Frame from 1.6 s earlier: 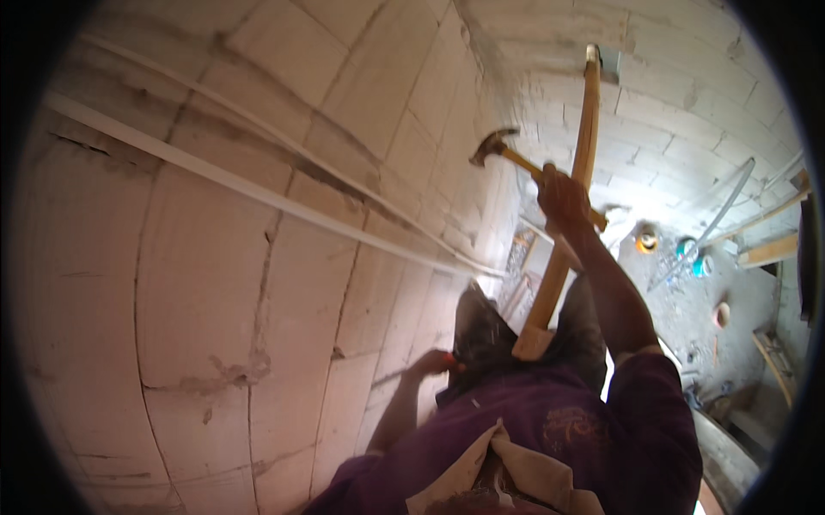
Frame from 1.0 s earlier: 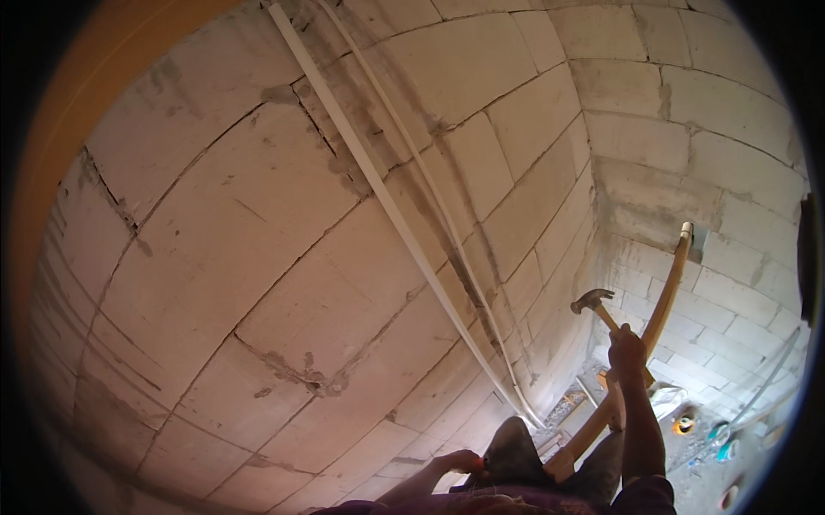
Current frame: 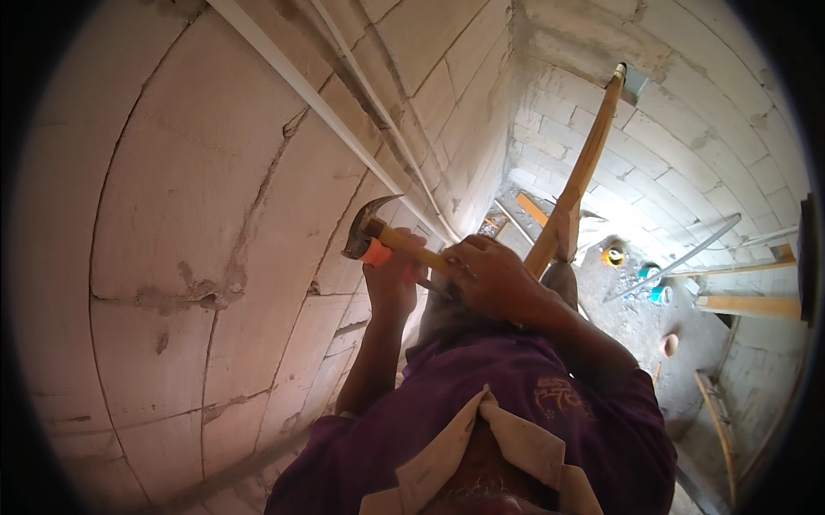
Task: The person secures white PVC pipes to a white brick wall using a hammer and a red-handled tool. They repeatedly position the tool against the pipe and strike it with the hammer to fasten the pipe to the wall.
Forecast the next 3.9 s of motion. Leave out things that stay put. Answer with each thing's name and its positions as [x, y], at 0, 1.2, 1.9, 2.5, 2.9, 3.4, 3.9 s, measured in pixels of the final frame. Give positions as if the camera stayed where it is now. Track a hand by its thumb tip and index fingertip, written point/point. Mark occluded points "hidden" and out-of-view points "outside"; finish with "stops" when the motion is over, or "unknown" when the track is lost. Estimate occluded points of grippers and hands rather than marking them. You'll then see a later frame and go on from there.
claw hammer with yellow handle: [410, 246] [399, 292] [400, 276] [409, 222] [431, 215] [460, 63] [457, 61]
red-handled chisel: [383, 257] [369, 289] [371, 272] [381, 228] [399, 206] [262, 132] hidden
left hand: [407, 243]/[403, 230] [387, 274]/[380, 268] [388, 259]/[387, 253] [421, 228]/[410, 210] [441, 209]/[430, 191] [283, 141]/[277, 99] unknown
right hand: [453, 275]/[454, 259] [485, 428]/[483, 403] [557, 311]/[562, 300] [419, 258]/[424, 245] [444, 226]/[430, 237] [476, 76]/[444, 89] [469, 69]/[442, 81]

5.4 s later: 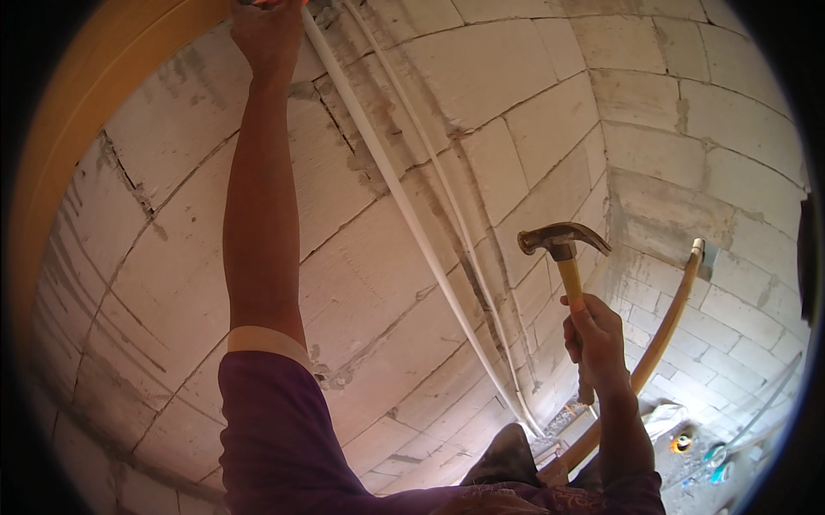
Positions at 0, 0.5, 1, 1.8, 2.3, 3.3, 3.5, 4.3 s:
claw hammer with yellow handle: [572, 288] [570, 280] [572, 265] [550, 84] outside hidden hidden hidden
red-handled chisel: [264, 3] [279, 4] [294, 5] hidden hidden hidden hidden hidden
right hand: [577, 299]/[562, 304] [575, 292]/[559, 299] [577, 282]/[560, 285] [554, 114]/[541, 116] [371, 12]/outside outside outside outside

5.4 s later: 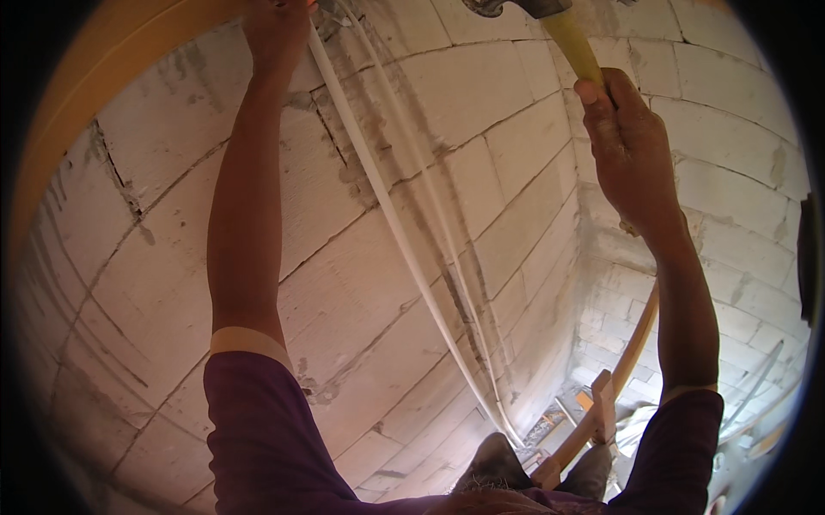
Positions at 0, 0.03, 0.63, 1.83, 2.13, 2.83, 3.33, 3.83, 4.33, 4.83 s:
claw hammer with yellow handle: [583, 64] [584, 61] [601, 74] hidden hidden hidden hidden hidden hidden hidden
red-handled chisel: [309, 4] [301, 3] [269, 3] hidden hidden hidden hidden hidden hidden hidden
right hand: [581, 82]/[581, 94] [583, 83]/[583, 94] [599, 95]/[594, 115] outside outside outside outside [361, 6]/outside outside outside

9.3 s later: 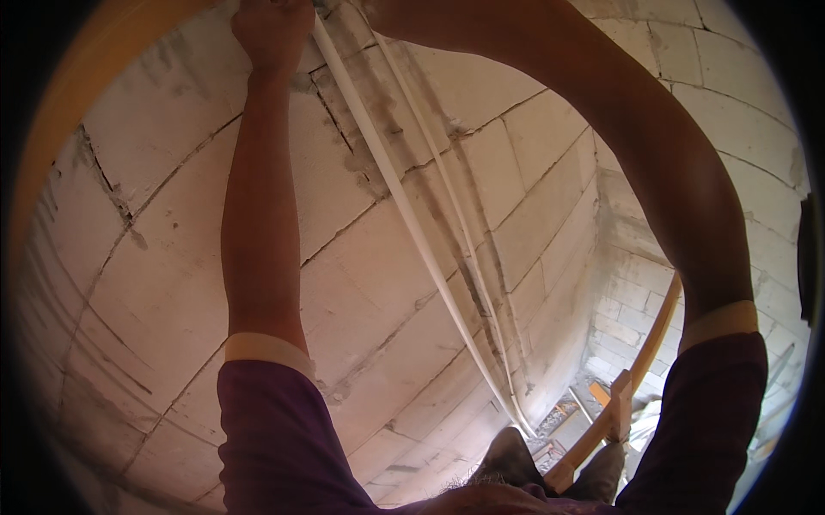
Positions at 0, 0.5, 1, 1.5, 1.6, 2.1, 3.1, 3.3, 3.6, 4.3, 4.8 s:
claw hammer with yellow handle: hidden hidden hidden hidden hidden hidden hidden outside [642, 36] hidden hidden
right hand: outside outside outside outside outside outside outside [604, 9]/[623, 25] [642, 63]/[654, 83] outside outside

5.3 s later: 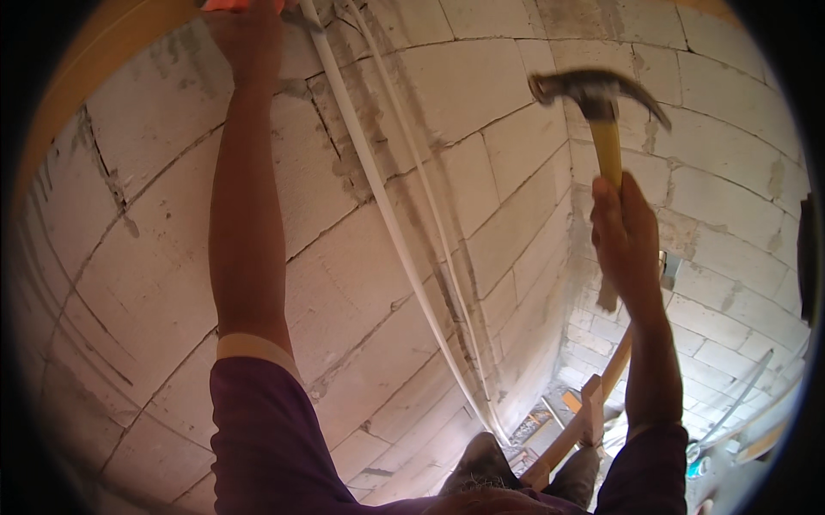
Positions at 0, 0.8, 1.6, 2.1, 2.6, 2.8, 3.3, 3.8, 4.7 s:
claw hammer with yellow handle: [608, 158] [618, 288] [619, 316] [652, 354] [645, 371] [645, 372] [622, 354] [492, 230] [449, 168]
red-handled chisel: [242, 4] hidden [487, 291] [517, 392] [502, 430] [505, 434] [474, 427] [359, 382] [265, 423]
left hand: outside outside [482, 312]/[464, 294] [519, 413]/[502, 400] [507, 442]/[490, 434] [510, 444]/[494, 437] [481, 440]/[470, 434] [385, 391]/[376, 383] [277, 442]/[282, 422]
right hand: [596, 178]/[596, 197] [609, 304]/[604, 323] [615, 327]/[609, 349] [645, 363]/[634, 378] [638, 381]/[629, 394] [641, 377]/[630, 392] [610, 366]/[608, 376] [469, 243]/[483, 249] [441, 177]/[443, 179]

